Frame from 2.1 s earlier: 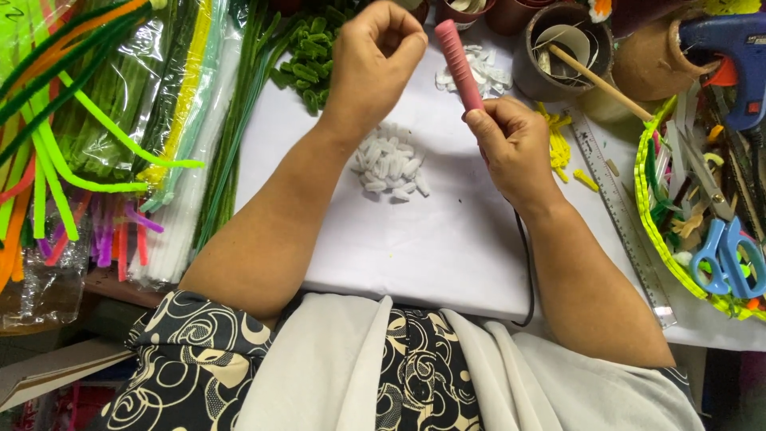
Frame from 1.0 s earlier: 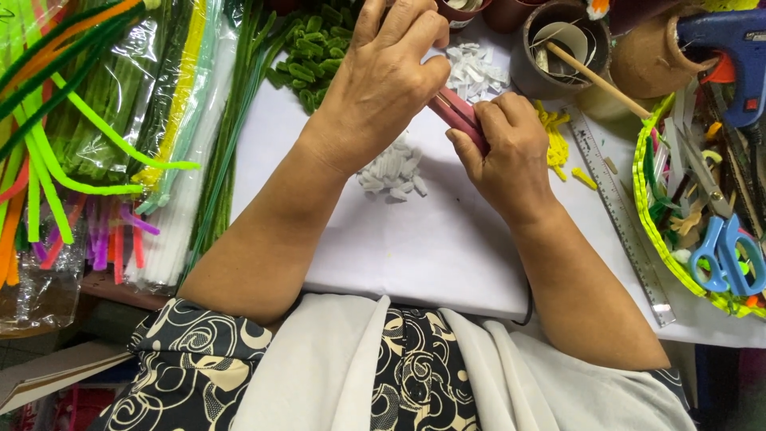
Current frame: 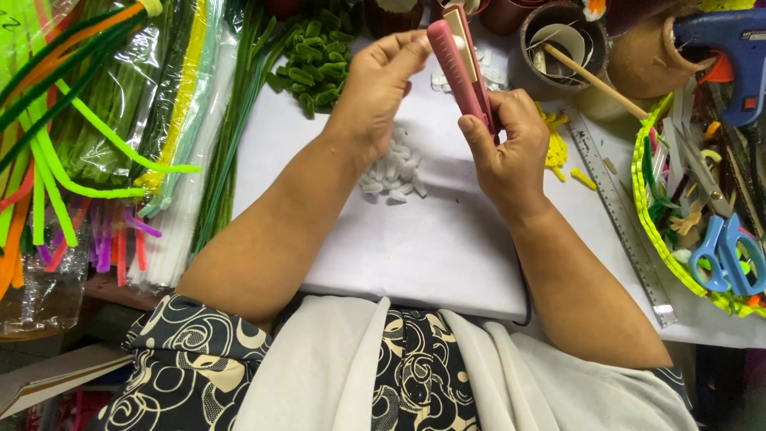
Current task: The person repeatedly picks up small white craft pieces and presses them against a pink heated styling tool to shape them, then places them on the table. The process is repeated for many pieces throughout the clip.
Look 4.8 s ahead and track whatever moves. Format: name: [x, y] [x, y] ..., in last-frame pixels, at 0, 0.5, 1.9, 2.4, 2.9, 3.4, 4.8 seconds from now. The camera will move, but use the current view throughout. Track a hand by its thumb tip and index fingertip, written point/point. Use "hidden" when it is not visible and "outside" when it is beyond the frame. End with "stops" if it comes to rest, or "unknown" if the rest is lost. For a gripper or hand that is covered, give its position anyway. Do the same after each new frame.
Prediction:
pink mini hair straightener: [466, 79] [480, 65] [461, 82] [471, 78] [563, 56] [557, 61] [530, 66]
small white pipe-cleaner petal: [450, 42] [449, 42] [440, 54] [446, 58] hidden hidden hidden
left hand: [430, 39]/[431, 41] [430, 42]/[425, 29] [435, 53]/[412, 23] [432, 60]/[414, 26] [449, 69]/[457, 26] [403, 120]/[408, 117] [450, 95]/[442, 97]
right hand: [464, 116]/[472, 110] [482, 103]/[476, 108] [465, 112]/[454, 124] [476, 109]/[470, 119] [563, 69]/[535, 80] [560, 71]/[531, 84] [530, 79]/[507, 101]

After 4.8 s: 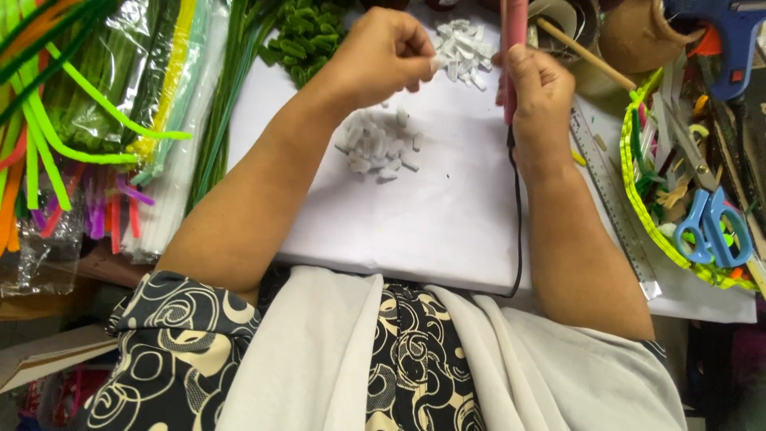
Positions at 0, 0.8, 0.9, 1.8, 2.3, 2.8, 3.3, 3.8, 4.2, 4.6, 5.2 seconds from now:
pink mini hair straightener: [515, 34] [451, 53] [449, 55] [456, 48] [453, 49] [455, 50] [449, 47] [448, 52] [449, 52] [461, 44] [518, 29]
small white pipe-cleaner petal: [440, 60] [426, 25] [424, 29] [430, 21] [434, 29] [435, 30] [432, 30] [432, 35] [431, 35] [435, 32] [447, 54]
left hand: [437, 66]/[429, 67] [416, 25]/outside [416, 26]/outside [423, 20]/[422, 36] [430, 27]/[430, 41] [428, 30]/[429, 41] [428, 29]/[423, 45] [425, 36]/[418, 50] [422, 39]/[419, 51] [423, 34]/[420, 47] [425, 54]/[425, 66]
right hand: [514, 47]/[493, 71] [455, 80]/[447, 93] [453, 82]/[448, 94] [460, 76]/[448, 91] [458, 77]/[448, 92] [458, 77]/[449, 93] [455, 79]/[444, 93] [453, 83]/[449, 96] [452, 85]/[448, 95] [464, 75]/[456, 88] [516, 47]/[498, 64]

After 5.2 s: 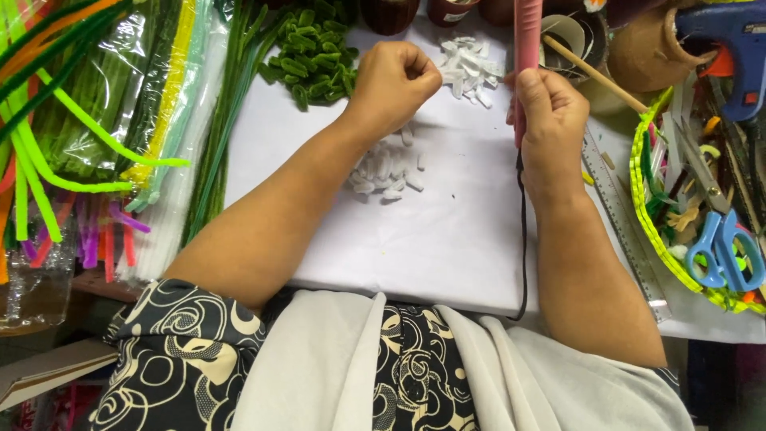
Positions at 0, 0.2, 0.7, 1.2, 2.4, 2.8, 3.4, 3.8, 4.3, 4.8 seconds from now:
pink mini hair straightener: [527, 54] [529, 53] [527, 56] [521, 57] [533, 56] [534, 55] [539, 54] [542, 56] [544, 54] [569, 59]
small white pipe-cleaner petal: [451, 75] [469, 74] hidden hidden hidden hidden hidden hidden hidden hidden
small white pipe-cleaner petal: [407, 136] [407, 136] [415, 121] [424, 104] hidden [386, 114] stops
small white pipe-cleaner petal: [421, 160] [421, 160] [421, 160] [421, 160] [472, 125] [468, 154] [463, 190] [460, 210] [466, 245] [502, 240]
left hand: [429, 75]/[429, 88] [446, 73]/[440, 81] [399, 123]/[414, 123] [408, 105]/[410, 105] [457, 135]/[458, 134] [407, 163]/[420, 171] [469, 218]/[477, 201] [424, 200]/[449, 189] [462, 250]/[458, 245] [495, 241]/[494, 235]
right hand: [525, 72]/[505, 88] [529, 68]/[508, 82] [526, 69]/[505, 84] [521, 72]/[500, 88] [535, 66]/[512, 80] [535, 65]/[510, 79] [545, 63]/[517, 77] [549, 60]/[520, 75] [549, 60]/[520, 74] [586, 54]/[541, 67]

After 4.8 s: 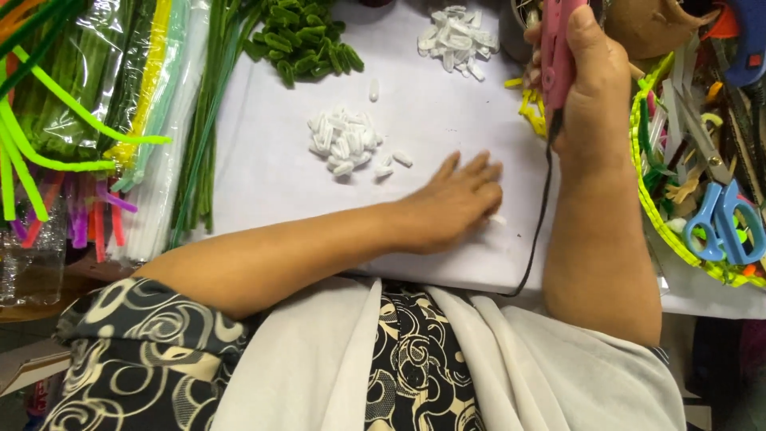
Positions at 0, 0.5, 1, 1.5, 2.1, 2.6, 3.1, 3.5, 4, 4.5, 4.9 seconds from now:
pink mini hair straightener: [559, 24] [549, 22] [468, 28] [452, 38] [459, 37] [456, 38] [453, 37] [448, 39] [449, 40] [447, 43] [440, 45]
small white pipe-cleaner petal: [497, 219] [477, 127] outside [427, 16] [434, 21] [434, 24] [434, 23] [432, 23] [426, 23] stops
left hand: [489, 220]/[488, 215] [463, 140]/[459, 140] [413, 1]/outside [418, 16]/outside [420, 17]/[424, 17] [423, 23]/[423, 35] [427, 21]/[425, 37] [426, 19]/[424, 37] [415, 18]/[416, 30] [420, 25]/[422, 39] [413, 28]/[417, 41]
right hand: [575, 16]/[531, 34] [559, 22]/[522, 32] [476, 58]/[459, 73] [459, 68]/[439, 88] [463, 68]/[447, 85] [460, 70]/[446, 86] [458, 73]/[443, 81] [452, 76]/[441, 87] [452, 74]/[445, 89] [449, 77]/[442, 93] [448, 78]/[438, 92]

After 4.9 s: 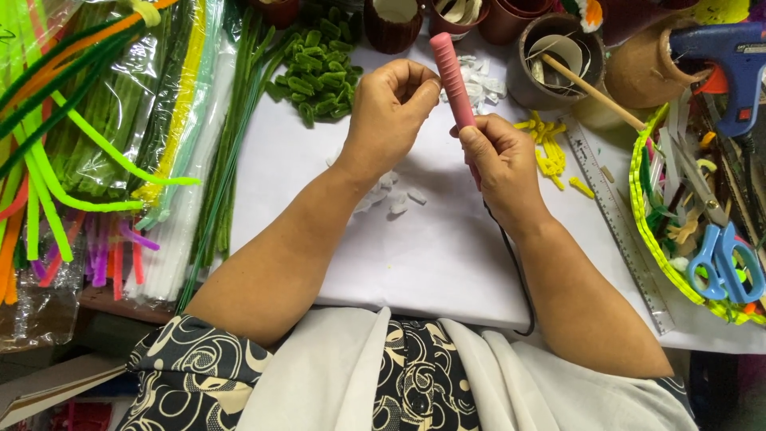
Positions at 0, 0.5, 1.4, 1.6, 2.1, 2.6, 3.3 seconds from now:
pink mini hair straightener: [458, 97] [467, 93] [518, 70] [500, 76] [496, 86] [529, 75] [528, 76]
small white pipe-cleaner petal: [446, 81] [445, 81] [473, 46] [472, 44] [472, 55] hidden hidden
left hand: [435, 83]/[438, 95] [434, 78]/[434, 93] [459, 52]/[458, 67] [456, 48]/[456, 63] [463, 55]/[461, 69] [439, 75]/[437, 92] [363, 122]/[379, 121]
right hand: [466, 128]/[454, 138] [473, 123]/[461, 138] [522, 94]/[497, 115] [505, 101]/[485, 125] [497, 107]/[483, 129] [533, 91]/[506, 110] [532, 91]/[504, 111]

